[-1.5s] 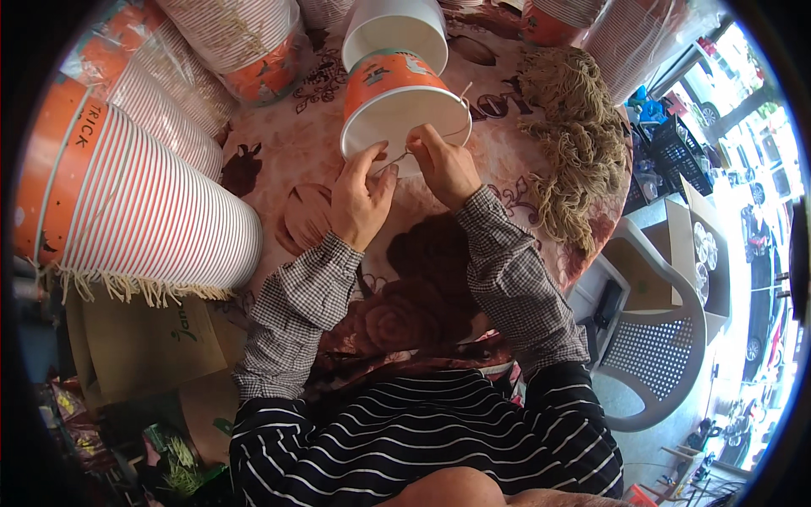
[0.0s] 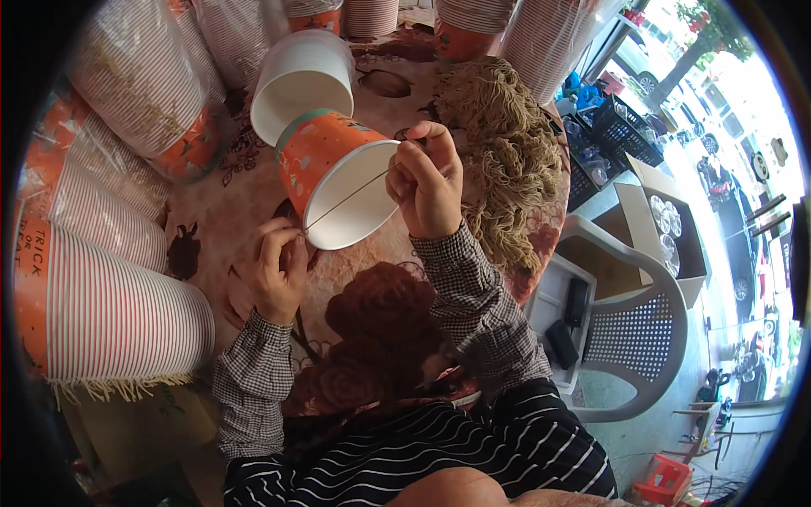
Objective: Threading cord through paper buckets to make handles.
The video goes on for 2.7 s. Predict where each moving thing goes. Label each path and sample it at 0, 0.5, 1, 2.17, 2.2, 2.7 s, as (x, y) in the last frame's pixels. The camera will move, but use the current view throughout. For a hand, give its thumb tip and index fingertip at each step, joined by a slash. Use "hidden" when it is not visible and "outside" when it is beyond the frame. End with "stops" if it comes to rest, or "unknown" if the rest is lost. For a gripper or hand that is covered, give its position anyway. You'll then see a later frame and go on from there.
orange Halloween paper bucket: (340, 177) (260, 188) (318, 202) (289, 194) stops
tan twine cord: (351, 196) (273, 190) (331, 223) (312, 173) stops
left hand: (300, 237)/(296, 228) (183, 234)/(187, 228) (256, 251)/(248, 247) (278, 250)/(277, 238) (276, 249)/(276, 237) (275, 250)/(272, 247)
right hand: (406, 143)/(414, 133) (392, 162)/(385, 142) (403, 139)/(405, 112) (298, 240)/(296, 229) (297, 240)/(294, 229) (302, 245)/(295, 235)

